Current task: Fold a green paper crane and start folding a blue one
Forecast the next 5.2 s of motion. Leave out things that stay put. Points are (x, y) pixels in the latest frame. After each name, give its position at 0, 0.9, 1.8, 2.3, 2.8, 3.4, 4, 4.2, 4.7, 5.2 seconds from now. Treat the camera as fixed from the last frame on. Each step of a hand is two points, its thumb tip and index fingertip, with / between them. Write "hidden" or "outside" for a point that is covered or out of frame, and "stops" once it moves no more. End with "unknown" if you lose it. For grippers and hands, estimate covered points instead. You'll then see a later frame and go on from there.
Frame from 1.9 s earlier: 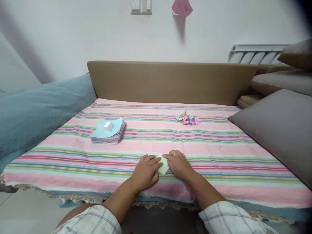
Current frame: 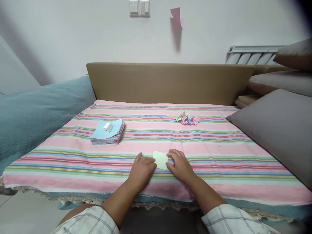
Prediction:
left hand: (154, 167)/(157, 168) (147, 164)/(153, 157) (153, 164)/(156, 160) (154, 164)/(157, 161) (158, 164)/(161, 161) (160, 172)/(160, 159) (159, 164)/(158, 155) (160, 164)/(158, 157) (159, 162)/(158, 159) (161, 161)/(161, 157)
right hand: (168, 162)/(167, 157) (166, 163)/(163, 157) (162, 164)/(159, 158) (162, 165)/(159, 158) (162, 164)/(160, 159) (163, 163)/(162, 161) (164, 162)/(164, 162) (164, 162)/(164, 163) (164, 163)/(163, 162) (169, 158)/(164, 157)

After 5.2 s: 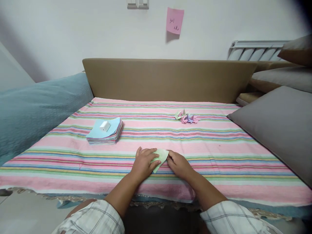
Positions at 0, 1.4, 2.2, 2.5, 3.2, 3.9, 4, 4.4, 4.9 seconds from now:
left hand: (159, 161)/(160, 157) (159, 162)/(159, 163) (158, 163)/(158, 163) (158, 162)/(158, 163) (160, 167)/(163, 166) (168, 185)/(167, 165) stops
right hand: (168, 158)/(162, 157) (166, 160)/(167, 162) (167, 160)/(168, 162) (169, 159)/(170, 161) (170, 162)/(170, 161) (169, 160)/(170, 161) (169, 160)/(170, 162) (169, 161)/(170, 162) (172, 160)/(172, 159)

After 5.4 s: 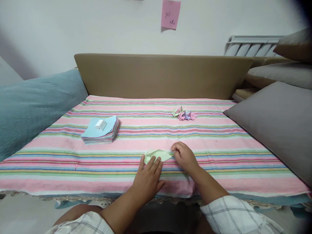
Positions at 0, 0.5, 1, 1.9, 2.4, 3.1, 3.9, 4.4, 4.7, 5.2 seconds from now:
light green origami paper: (158, 156) (155, 157) (154, 159) stops
left hand: (167, 181)/(165, 163) (151, 166)/(151, 165) (147, 161)/(147, 160) (145, 164)/(144, 162) (146, 159)/(142, 162) (141, 163)/(142, 162) (142, 161)/(139, 163) (133, 160)/(137, 157) (138, 173)/(149, 166) (140, 174)/(149, 165)
right hand: (177, 152)/(172, 152) (164, 165)/(157, 165) (162, 166)/(156, 165) (157, 168)/(153, 167) (157, 167)/(151, 164) (156, 168)/(150, 165) (155, 169)/(148, 164) (156, 169)/(148, 164) (155, 168)/(149, 165) (155, 167)/(151, 167)

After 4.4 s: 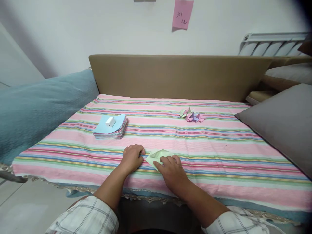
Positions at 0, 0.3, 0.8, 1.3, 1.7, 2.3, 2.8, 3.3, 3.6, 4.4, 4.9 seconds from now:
left hand: (139, 157)/(143, 154) (144, 170)/(155, 164) (146, 171)/(155, 163) (144, 170)/(146, 163) (155, 170)/(160, 169) (154, 153)/(154, 154) (151, 155)/(152, 155) (149, 157)/(152, 158) (154, 157)/(159, 151) (158, 161)/(164, 154) (159, 161)/(163, 155)
right hand: (161, 167)/(154, 162) (161, 167)/(154, 163) (161, 166)/(157, 165) (162, 166)/(158, 166) (162, 166)/(160, 167) (162, 162)/(158, 159) (160, 163)/(155, 155) (161, 164)/(158, 161) (161, 166)/(157, 161) (169, 154)/(168, 152) (172, 155)/(169, 154)

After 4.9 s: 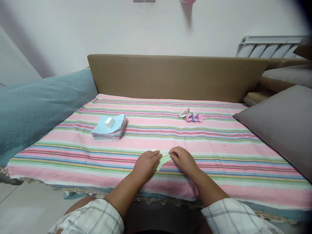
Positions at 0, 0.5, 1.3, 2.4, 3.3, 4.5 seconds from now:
left hand: (159, 161)/(163, 156) (159, 161)/(162, 156) (158, 161)/(161, 155) (157, 161)/(160, 155) (160, 168)/(169, 161) (160, 169)/(169, 161)
right hand: (172, 155)/(169, 154) (173, 156)/(169, 156) (172, 156)/(167, 156) (175, 156)/(170, 157) (180, 155)/(174, 154) (173, 149)/(172, 157)

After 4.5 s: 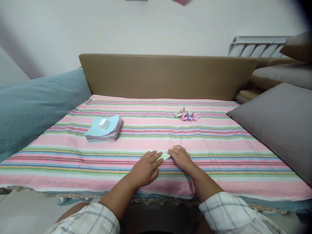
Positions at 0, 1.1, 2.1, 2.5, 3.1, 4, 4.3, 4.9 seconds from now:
light green origami paper: (163, 156) (163, 157) (161, 156) (154, 161) (152, 160) stops
left hand: (157, 169)/(165, 161) (157, 170)/(165, 161) (158, 171)/(164, 162) (151, 160)/(153, 156) (147, 158)/(146, 160) (144, 160)/(145, 158) (142, 160)/(146, 158) (143, 159)/(150, 157)
right hand: (169, 149)/(168, 157) (171, 148)/(169, 156) (170, 151)/(167, 150) (162, 161)/(155, 153) (161, 162)/(153, 156) (161, 162)/(153, 155) stops

